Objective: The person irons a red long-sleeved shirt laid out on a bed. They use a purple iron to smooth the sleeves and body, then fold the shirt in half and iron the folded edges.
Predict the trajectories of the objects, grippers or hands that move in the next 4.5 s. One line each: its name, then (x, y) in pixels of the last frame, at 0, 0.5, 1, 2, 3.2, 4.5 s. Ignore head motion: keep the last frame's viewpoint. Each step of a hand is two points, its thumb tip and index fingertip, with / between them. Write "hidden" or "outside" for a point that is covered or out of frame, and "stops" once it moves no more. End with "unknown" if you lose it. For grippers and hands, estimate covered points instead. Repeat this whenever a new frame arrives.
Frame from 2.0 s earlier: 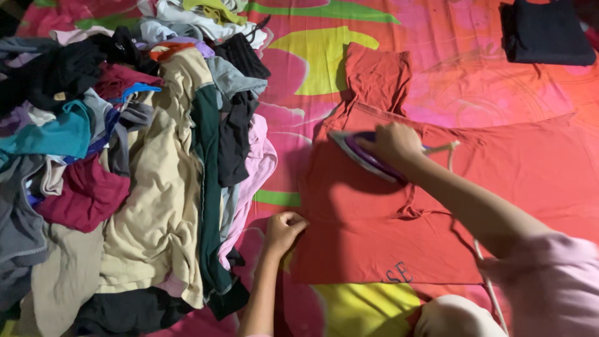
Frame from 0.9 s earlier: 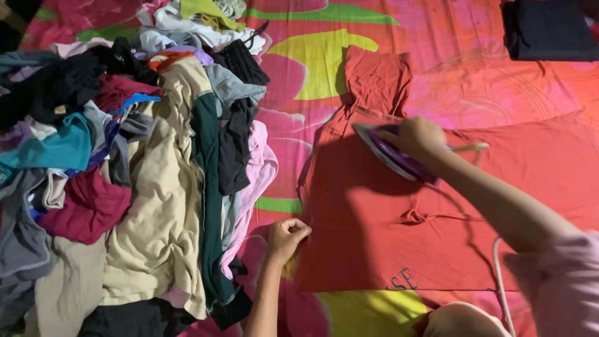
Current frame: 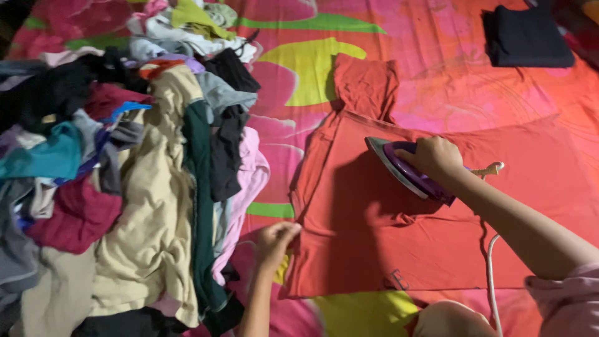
red shirt: (426, 208) (445, 212) (445, 212) (429, 202) (444, 195) (468, 214)
purple iron: (412, 170) (435, 174) outside hidden outside outside
left hand: (297, 226)/(297, 228) (370, 242)/(355, 205) (353, 237)/(336, 208) (291, 257)/(276, 239) (277, 262)/(273, 258) (341, 280)/(329, 254)
right hand: (391, 151)/(417, 158) (416, 158)/(440, 161) outside (363, 123)/(363, 120) (481, 220)/(479, 216) (596, 274)/outside

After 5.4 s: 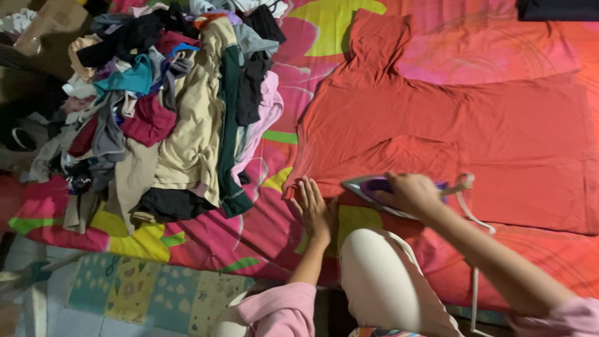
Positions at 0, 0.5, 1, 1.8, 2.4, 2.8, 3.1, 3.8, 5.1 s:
purple iron: (393, 195) (401, 192) (406, 179) (451, 200) (461, 190) (471, 209) (464, 179) (433, 185) (442, 193)
left hand: (338, 195)/(308, 178) (340, 195)/(309, 178) (372, 193)/(351, 164) (371, 196)/(351, 167) (369, 196)/(348, 168) (369, 198)/(349, 169) (369, 198)/(350, 169) (369, 197)/(348, 168) (331, 197)/(304, 172)
right hand: (376, 195)/(391, 180) (384, 188)/(402, 178) (393, 175)/(413, 168) (437, 180)/(457, 186) (453, 172)/(473, 181) (463, 187)/(484, 195) (460, 159)/(477, 169) (422, 168)/(441, 173) (415, 194)/(437, 182)

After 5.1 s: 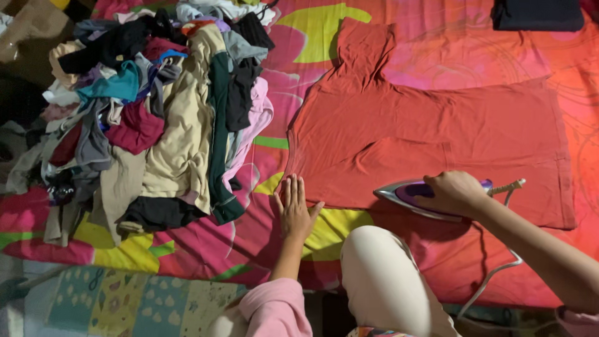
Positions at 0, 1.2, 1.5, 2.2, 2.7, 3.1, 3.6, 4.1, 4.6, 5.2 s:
purple iron: (432, 198) (391, 199) (342, 190) (379, 182) (394, 168) (404, 184) (414, 187) (445, 206) (456, 220) (488, 213)
left hand: (323, 203)/(297, 177) (298, 191)/(294, 187) (293, 191)/(291, 188) (349, 197)/(325, 174) (350, 200)/(325, 176) (350, 200)/(326, 176) (349, 202)/(326, 178) (361, 200)/(339, 174) (372, 202)/(355, 172) (369, 204)/(353, 177)
right hand: (407, 199)/(427, 188) (369, 202)/(391, 193) (328, 191)/(349, 184) (365, 173)/(386, 174) (382, 156)/(402, 162) (391, 169)/(412, 174) (404, 173)/(424, 178) (437, 184)/(457, 191) (451, 195)/(472, 205) (475, 194)/(499, 199)

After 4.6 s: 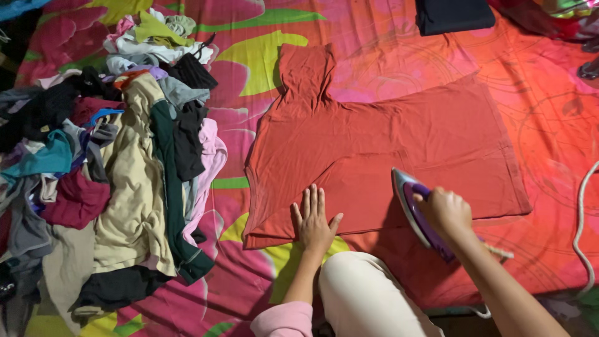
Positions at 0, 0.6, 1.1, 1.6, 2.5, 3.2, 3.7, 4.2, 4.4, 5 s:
purple iron: (423, 213) (449, 202) (432, 196) (464, 175) (438, 187) (428, 188) (426, 187) (434, 191) (432, 194) (479, 181)
left hand: (342, 214)/(319, 188) (339, 217)/(318, 193) (315, 222)/(307, 213) (298, 231)/(290, 221) (303, 234)/(288, 210) (297, 232)/(284, 213) (297, 233)/(283, 213) (301, 238)/(284, 211) (301, 238)/(286, 211) (296, 232)/(275, 208)
right hand: (413, 192)/(434, 197) (432, 188)/(455, 187) (418, 214)/(424, 189) (439, 189)/(457, 169) (432, 211)/(429, 203) (425, 227)/(422, 222) (414, 192)/(427, 178) (412, 196)/(432, 191) (418, 199)/(437, 192) (461, 165)/(484, 167)

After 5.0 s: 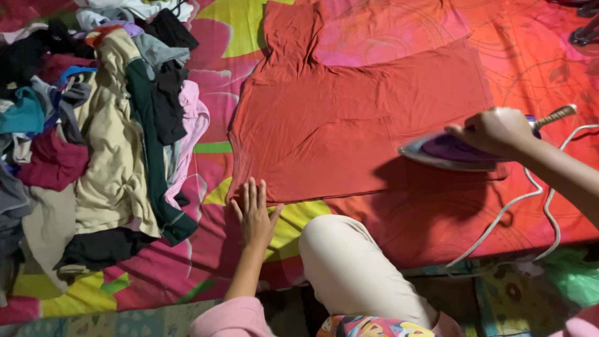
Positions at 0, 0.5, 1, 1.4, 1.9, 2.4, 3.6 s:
purple iron: (463, 150) (376, 174) (357, 165) (355, 159) (353, 154) (376, 163) (540, 141)
left hand: (282, 205)/(261, 181) (283, 199)/(254, 178) (294, 196)/(266, 174) (295, 197)/(267, 175) (297, 197)/(269, 175) (290, 203)/(260, 183) (290, 171)/(276, 149)
right hand: (446, 134)/(469, 136) (355, 172)/(374, 159) (345, 152)/(370, 151) (344, 141)/(367, 143) (345, 137)/(365, 136) (368, 139)/(387, 141) (506, 133)/(533, 136)

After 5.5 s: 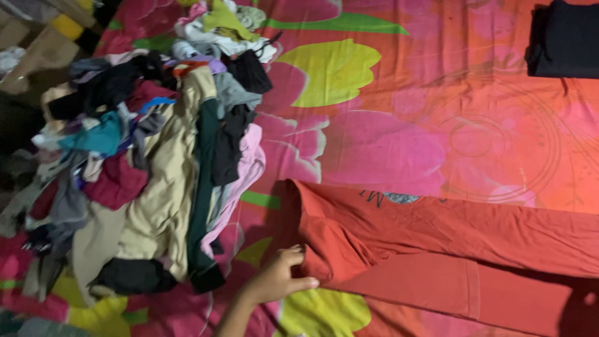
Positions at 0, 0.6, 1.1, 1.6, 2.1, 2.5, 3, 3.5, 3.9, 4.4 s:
red shirt: (445, 248) (427, 250) (425, 256) (427, 215) (421, 195) (416, 215) (427, 223) (424, 223) (431, 221) (430, 225)
left hand: (315, 283)/(317, 263) (281, 298)/(289, 297) (287, 214)/(285, 210) (287, 164)/(284, 159) (313, 217)/(311, 198) (309, 269)/(304, 257) (340, 291)/(328, 262) (349, 301)/(348, 294) (347, 283)/(340, 270) (329, 236)/(322, 228)
right hand: (573, 195)/(572, 190) outside/(598, 272) (571, 219)/(565, 206) (552, 180)/(558, 176) (384, 196)/(383, 183) (361, 260)/(354, 254) (394, 293)/(401, 291) (438, 298)/(436, 287) (432, 302)/(430, 290) (433, 315)/(428, 298)

